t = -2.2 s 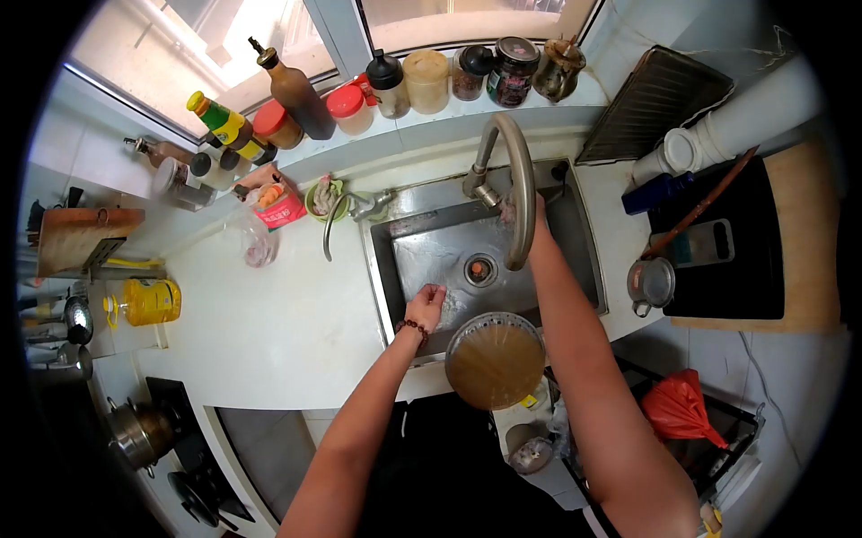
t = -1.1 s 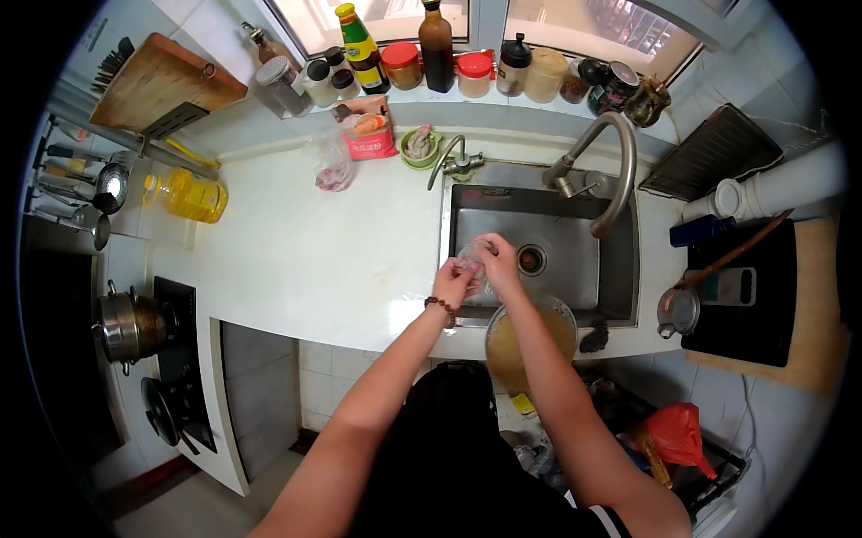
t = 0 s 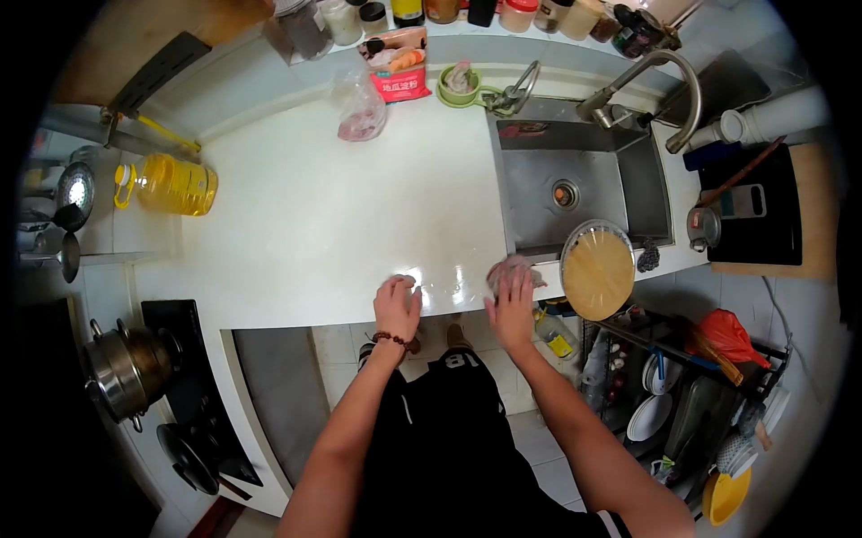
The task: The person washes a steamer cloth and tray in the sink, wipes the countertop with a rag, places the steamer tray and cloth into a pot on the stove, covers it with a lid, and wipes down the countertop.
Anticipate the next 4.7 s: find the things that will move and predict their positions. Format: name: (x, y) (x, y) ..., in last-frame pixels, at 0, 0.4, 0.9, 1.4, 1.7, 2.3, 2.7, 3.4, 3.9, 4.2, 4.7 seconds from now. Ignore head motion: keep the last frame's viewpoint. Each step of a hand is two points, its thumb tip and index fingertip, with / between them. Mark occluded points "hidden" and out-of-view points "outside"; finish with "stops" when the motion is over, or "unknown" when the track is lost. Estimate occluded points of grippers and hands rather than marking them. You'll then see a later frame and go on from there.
grey-pink rag: (513, 274) (362, 285) (225, 285) (274, 273) (332, 274) (154, 296) (144, 281) (147, 285) (148, 287) (158, 273) (174, 264)
left hand: (418, 293)/(411, 285) (340, 303)/(342, 290) (223, 312)/(217, 293) (275, 298)/(271, 279) (335, 302)/(326, 279) (152, 300)/(152, 302) (142, 289)/(137, 292) (141, 289)/(142, 291) (157, 285)/(151, 277) (173, 281)/(164, 267) (178, 277)/(171, 262)
right hand: (488, 300)/(502, 273) (348, 335)/(343, 303) (227, 324)/(220, 301) (280, 314)/(270, 289) (343, 320)/(321, 285) (230, 252)/(224, 228) (225, 240)/(225, 214) stops

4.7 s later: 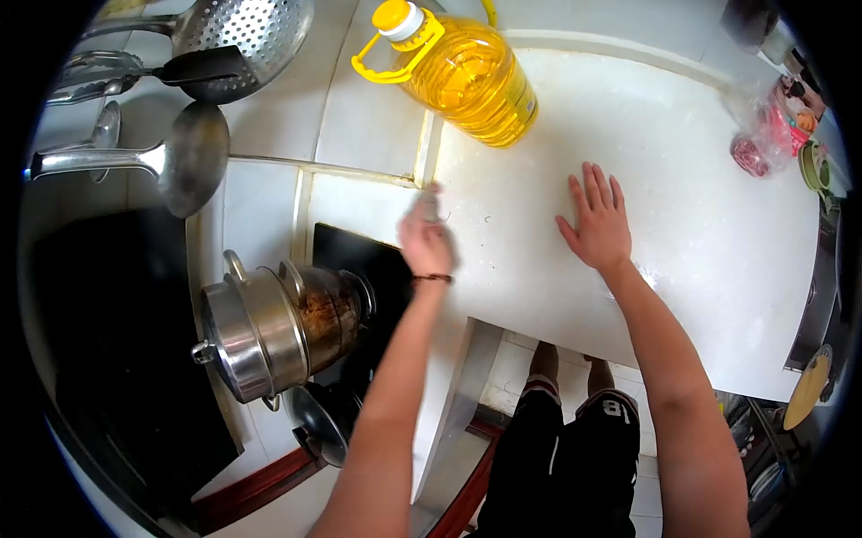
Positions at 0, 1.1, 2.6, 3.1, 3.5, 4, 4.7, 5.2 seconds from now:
grey-pink rag: (427, 206) (468, 196) (660, 260) (644, 230) (766, 402) (703, 204) (783, 335) (783, 386)
left hand: (428, 227)/(423, 201) (467, 223)/(465, 196) (657, 272)/(668, 272) (640, 255)/(647, 234) (747, 393)/(760, 398) (688, 240)/(701, 212) (756, 341)/(767, 334) (761, 395)/(773, 387)
right hand: (565, 216)/(576, 176) (565, 212)/(576, 176) (642, 471)/(637, 469) (616, 479)/(612, 476) (668, 483)/(666, 480) (723, 428)/(722, 424) (722, 455)/(727, 448) (780, 435)/(773, 435)

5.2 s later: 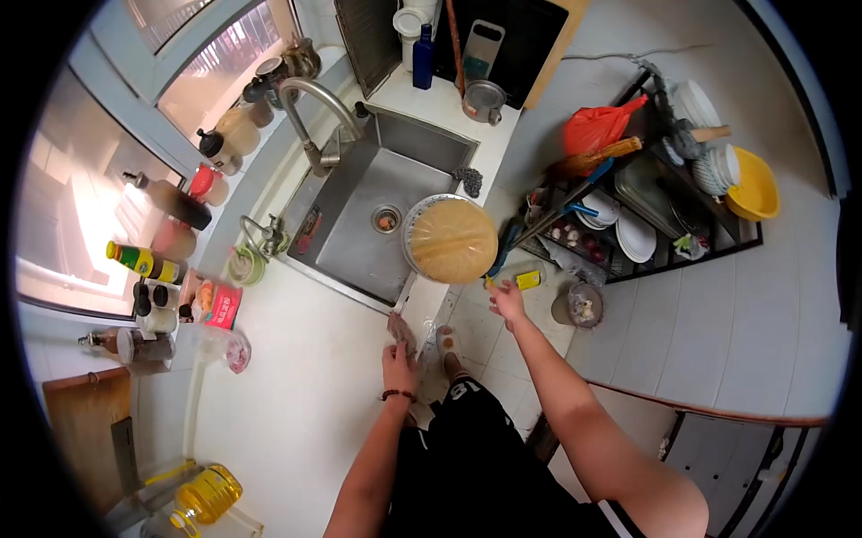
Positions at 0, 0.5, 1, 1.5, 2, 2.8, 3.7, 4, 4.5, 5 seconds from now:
grey-pink rag: (401, 334) (407, 309) (378, 343) (388, 352) stops
round perforated metal steamer tray: (450, 238) (446, 242) (427, 234) (420, 255) (375, 231) (364, 214) (384, 236) (351, 243) (348, 223) (496, 233)
tan steamer cloth: (454, 241) (449, 245) (434, 236) (424, 256) (380, 237) (385, 246) (400, 252) (454, 216) (448, 219) (573, 304)
left hand: (410, 357)/(405, 342) (417, 318)/(406, 309) (385, 354)/(370, 349) (367, 339)/(365, 335) (364, 305)/(359, 296) (367, 284)/(357, 277) (336, 269)/(323, 260) (313, 271)/(306, 264) (310, 270)/(311, 260) (437, 249)/(429, 244)
right hand: (487, 285)/(494, 284) (484, 252)/(481, 247) (473, 236)/(469, 230) (456, 244)/(455, 242) (418, 247)/(414, 236) (414, 207)/(406, 195) (470, 222)/(465, 214) (506, 176)/(505, 174) (492, 177)/(487, 171) (588, 243)/(571, 253)

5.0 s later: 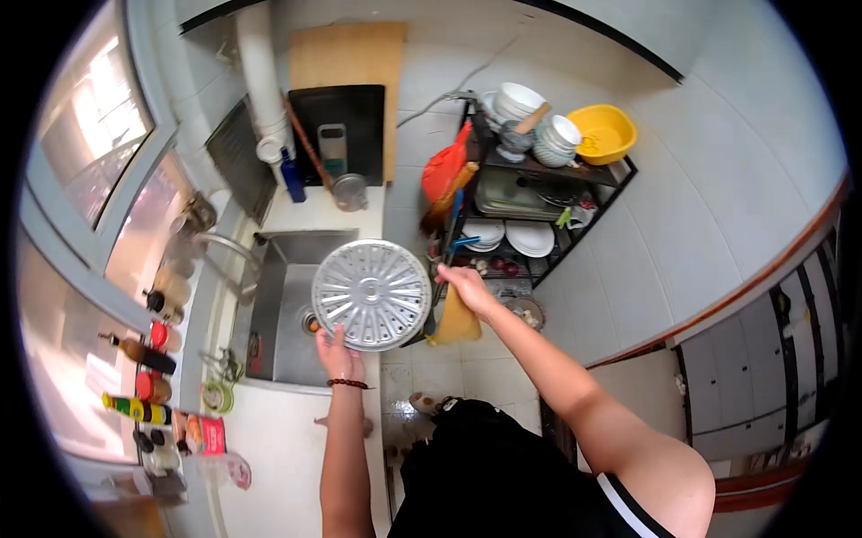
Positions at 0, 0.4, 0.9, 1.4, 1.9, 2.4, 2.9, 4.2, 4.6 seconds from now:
round perforated metal steamer tray: (372, 295) (499, 264) (557, 208) (555, 197) (554, 197) (554, 197) (554, 197) hidden hidden
tan steamer cloth: (457, 317) (532, 318) (567, 262) (555, 246) (542, 241) (374, 298) (300, 328) (271, 304) (267, 295)
left hand: (337, 324)/(330, 322) (456, 280)/(457, 278) (529, 231)/(526, 233) (527, 225)/(524, 229) (499, 256)/(493, 264) (351, 305)/(354, 301) (264, 362)/(268, 359) (257, 322)/(251, 331) (284, 294)/(273, 292)
right hand: (440, 268)/(438, 282) (540, 279)/(538, 280) (579, 232)/(579, 233) (574, 215)/(570, 216) (548, 212)/(543, 216) (399, 271)/(398, 268) (309, 275)/(307, 282) (266, 274)/(262, 276) (272, 287)/(271, 288)

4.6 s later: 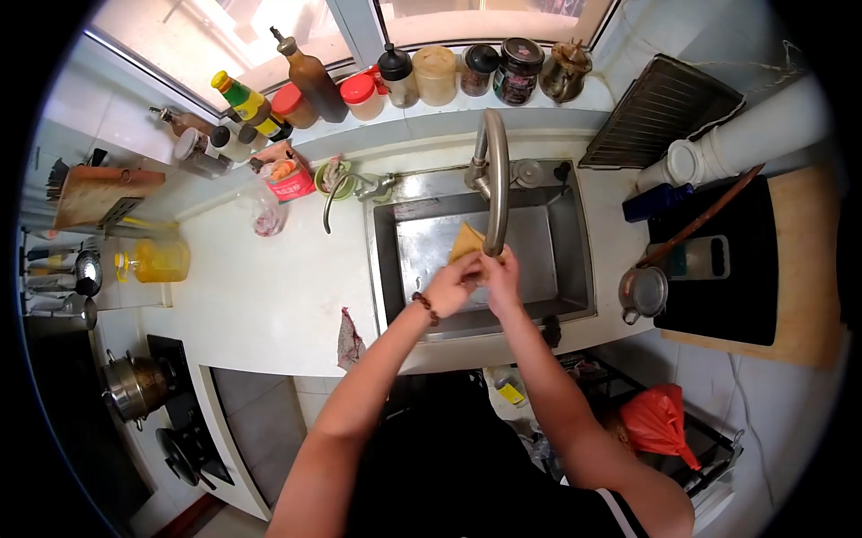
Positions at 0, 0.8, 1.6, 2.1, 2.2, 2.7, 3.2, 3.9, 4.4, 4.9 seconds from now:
tan steamer cloth: (469, 245) (468, 233) (466, 238) (475, 251) (476, 252) (479, 268) (474, 251) (467, 228) (511, 236) (478, 269)
left hand: (473, 277)/(475, 254) (468, 260)/(457, 223) (464, 238)/(464, 226) (472, 245)/(473, 233) (472, 245)/(473, 233) (474, 253)/(477, 243) (496, 240)/(498, 218) (462, 237)/(468, 247) (504, 245)/(505, 228) (483, 277)/(479, 237)
right hand: (481, 250)/(483, 241) (486, 226)/(486, 217) (515, 194)/(513, 175) (514, 201)/(514, 180) (515, 195)/(525, 171) (478, 239)/(474, 246) (505, 218)/(487, 216) (472, 207)/(459, 228) (532, 176)/(521, 184) (477, 235)/(459, 235)

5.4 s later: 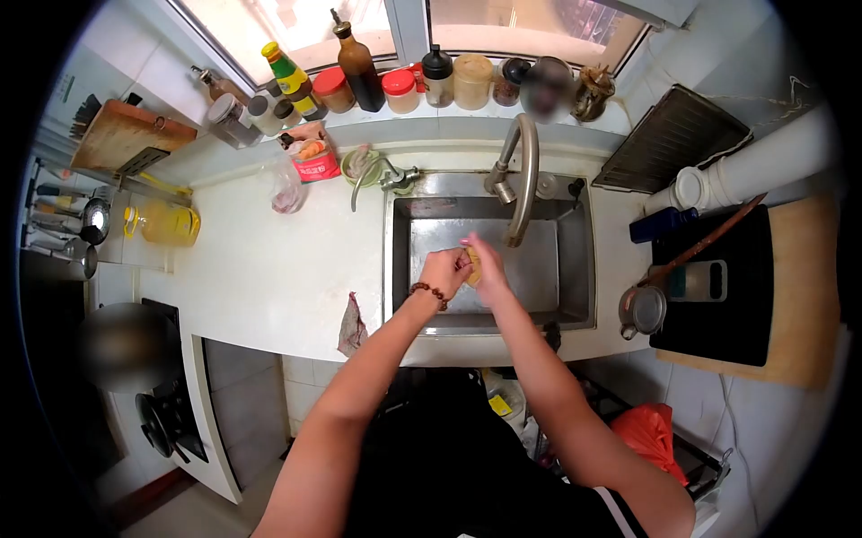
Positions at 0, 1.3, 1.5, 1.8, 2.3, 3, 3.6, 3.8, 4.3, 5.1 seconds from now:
tan steamer cloth: (471, 266) (422, 278) (339, 312) (245, 375) (194, 432) (148, 433) (129, 419) (127, 412) (143, 374) (147, 350)
steel and glass steamer lid: (104, 347) (104, 347) (104, 347) (104, 347) (104, 347) (105, 348) (97, 335) (102, 327) (180, 299) (217, 288)
left hand: (473, 268)/(464, 263) (404, 272)/(415, 278) (333, 299)/(341, 292) (230, 363)/(241, 355) (187, 432)/(189, 422) (144, 443)/(144, 427) (124, 428)/(126, 413) (121, 418)/(124, 404) (132, 372)/(142, 362) (141, 351)/(148, 344)
right hand: (471, 238)/(463, 244) (416, 258)/(411, 260) (335, 302)/(329, 285) (237, 365)/(231, 354) (191, 413)/(181, 409) (83, 362)/(82, 354) (72, 352)/(72, 346) (72, 342)/(74, 335) (146, 307)/(151, 304) (186, 294)/(192, 292)

